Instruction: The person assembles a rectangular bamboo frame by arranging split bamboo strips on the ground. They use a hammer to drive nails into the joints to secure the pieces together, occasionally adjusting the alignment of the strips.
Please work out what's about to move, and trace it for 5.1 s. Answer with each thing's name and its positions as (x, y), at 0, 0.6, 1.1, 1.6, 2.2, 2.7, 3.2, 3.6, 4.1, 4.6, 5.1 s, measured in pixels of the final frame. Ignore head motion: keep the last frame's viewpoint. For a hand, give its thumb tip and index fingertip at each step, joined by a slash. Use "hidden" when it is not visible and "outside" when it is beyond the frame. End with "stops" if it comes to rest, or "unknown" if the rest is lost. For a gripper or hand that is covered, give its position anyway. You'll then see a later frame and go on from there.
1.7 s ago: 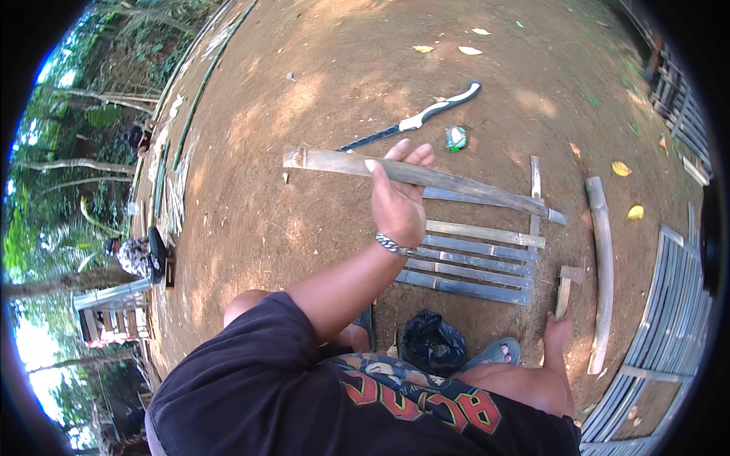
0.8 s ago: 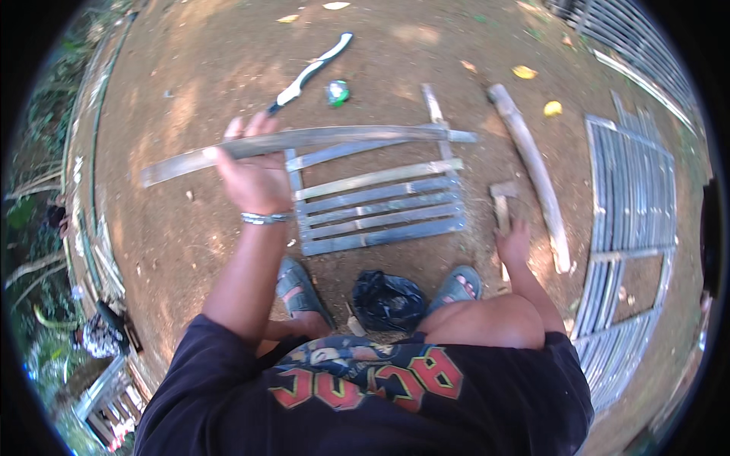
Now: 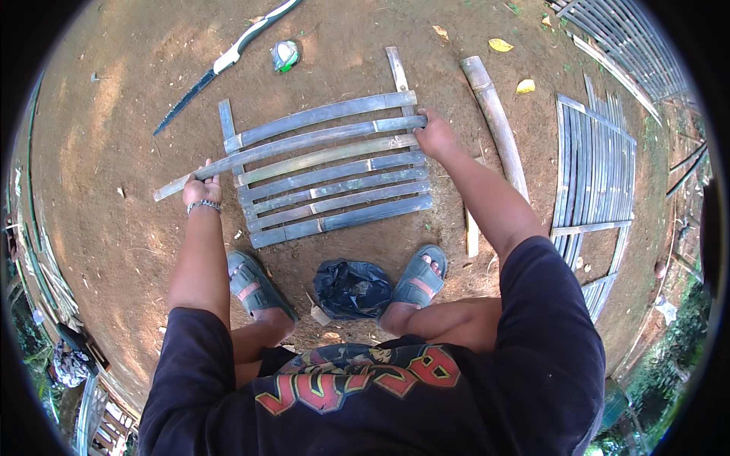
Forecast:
left hand: (189, 174)/(197, 167) (207, 176)/(202, 183) (231, 169)/(223, 154) (224, 173)/(221, 161) (222, 174)/(219, 162) (224, 174)/(219, 161) (228, 179)/(211, 171) (299, 223)/(285, 207) (283, 261)/(267, 249) (344, 181)/(321, 147) unknown
right hand: (414, 129)/(419, 112) (413, 130)/(423, 114) (418, 132)/(424, 120) (413, 130)/(421, 123) (414, 123)/(417, 126) (411, 122)/(415, 125) (414, 123)/(421, 124) (412, 124)/(419, 125) (404, 125)/(407, 127) (404, 124)/(408, 127) (410, 124)/(417, 128)

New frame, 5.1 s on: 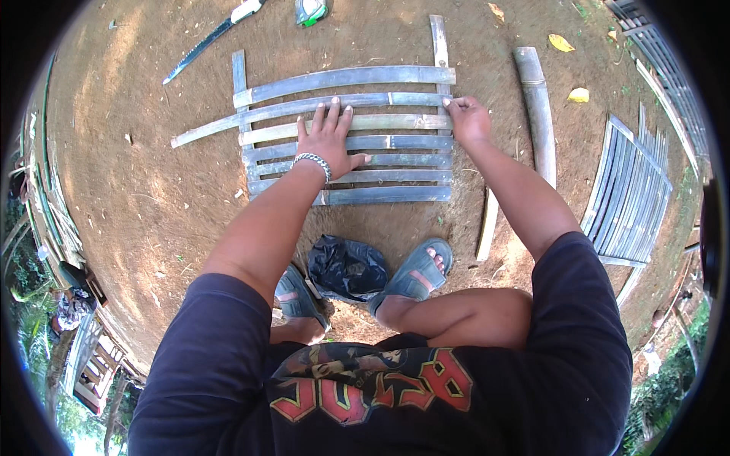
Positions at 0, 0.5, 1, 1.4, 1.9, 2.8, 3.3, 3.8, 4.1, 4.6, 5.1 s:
small metal nail: hidden hidden hidden hidden hidden hidden (397, 207) (408, 185) (430, 87) stops
right hand: (444, 103)/(450, 108) (444, 101)/(450, 104) (447, 106)/(458, 111) (382, 225)/(379, 224) (350, 286)/(350, 285) (364, 292)/(361, 289) (399, 213)/(404, 213) (408, 210)/(418, 207) (422, 207)/(430, 205) (417, 215)/(423, 212) (431, 211)/(435, 209)

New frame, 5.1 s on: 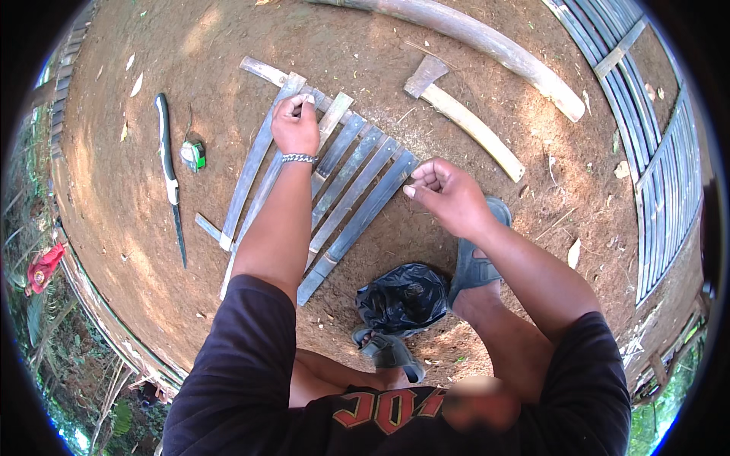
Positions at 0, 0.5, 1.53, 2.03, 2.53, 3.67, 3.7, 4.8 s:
wooden-handled hatchet hammer: (461, 115) (461, 115) (416, 103) (359, 101) (359, 104) (378, 110) (377, 108) (362, 105)
left hand: (310, 101)/(306, 101) (316, 100)/(311, 97) (320, 99)/(318, 99) (320, 98)/(320, 97) (321, 98)/(320, 99) (290, 105)/(270, 85) (285, 104)/(263, 84) (305, 103)/(275, 90)
right hand: (406, 192)/(414, 185) (472, 160)/(478, 140) (412, 167)/(424, 145) (386, 145)/(384, 113) (388, 142)/(386, 112) (401, 154)/(402, 125) (402, 154)/(403, 125) (388, 150)/(390, 120)

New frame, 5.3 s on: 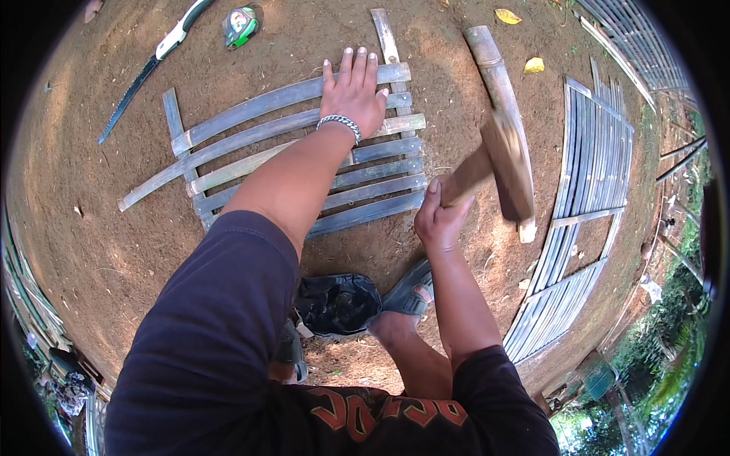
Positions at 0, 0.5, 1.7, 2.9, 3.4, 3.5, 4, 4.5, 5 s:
wooden-handled hatchet hammer: (473, 171) (429, 136) (480, 273) (464, 272) (371, 165) (329, 148) (321, 205) (255, 171) (245, 170)
small metal nail: hidden hidden hidden (348, 261) hidden hidden hidden (177, 158) (190, 155)
right hand: (428, 180)/(444, 170) (424, 176)/(436, 176) (468, 305)/(470, 307) (457, 308)/(461, 307) (379, 218)/(392, 205) (333, 209)/(343, 198) (318, 254)/(326, 249) (269, 211)/(283, 198) (266, 209)/(278, 191)

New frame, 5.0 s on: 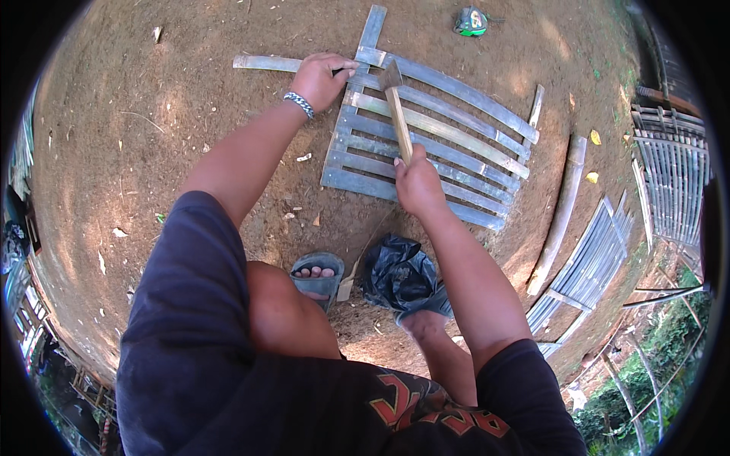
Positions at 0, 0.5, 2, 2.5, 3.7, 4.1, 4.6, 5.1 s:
wooden-handled hatchet hammer: (399, 120) (399, 122) (396, 114) (383, 111) (388, 111) (437, 136) (445, 146) (395, 98)
left hand: (350, 71)/(355, 66) (356, 74)/(358, 65) (359, 79)/(355, 76) (358, 81)/(355, 77) (358, 80)/(354, 76) (362, 87)/(355, 71) (415, 145)/(409, 92) (408, 148)/(409, 93)
right hand: (399, 162)/(413, 155) (398, 163)/(413, 154) (389, 152)/(404, 136) (389, 150)/(401, 135) (392, 152)/(404, 140) (425, 173)/(437, 162) (436, 186)/(445, 174) (415, 135)/(418, 117)

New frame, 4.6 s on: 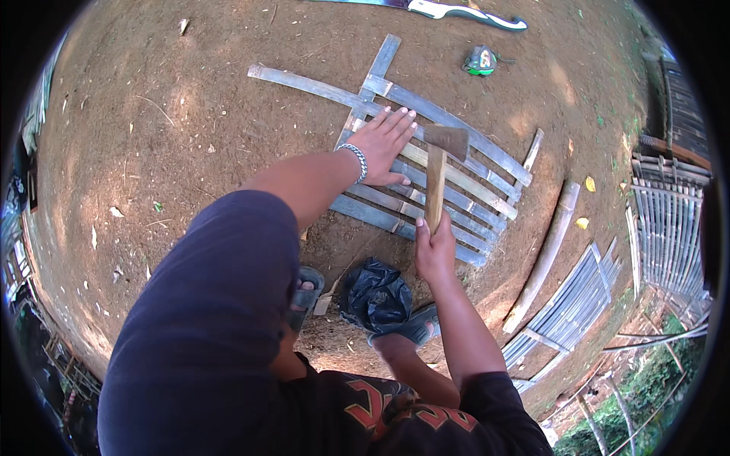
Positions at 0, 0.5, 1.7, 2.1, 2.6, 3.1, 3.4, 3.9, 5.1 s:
wooden-handled hatchet hammer: (436, 182) (395, 130) (439, 136) (389, 139) (390, 141) (393, 138) (397, 140) (438, 154) (471, 202)
left hand: (408, 177)/(410, 126) (401, 180)/(410, 126) (407, 178)/(415, 124) (355, 148)/(349, 89) (359, 148)/(350, 92) unknown
right hand: (421, 220)/(432, 209) (409, 168)/(414, 151) (425, 173)/(430, 168) (383, 179)/(393, 173) (375, 179)/(390, 168) (382, 174)/(396, 168) (385, 178)/(398, 174) (387, 172)/(402, 166) (477, 247)/(487, 238)

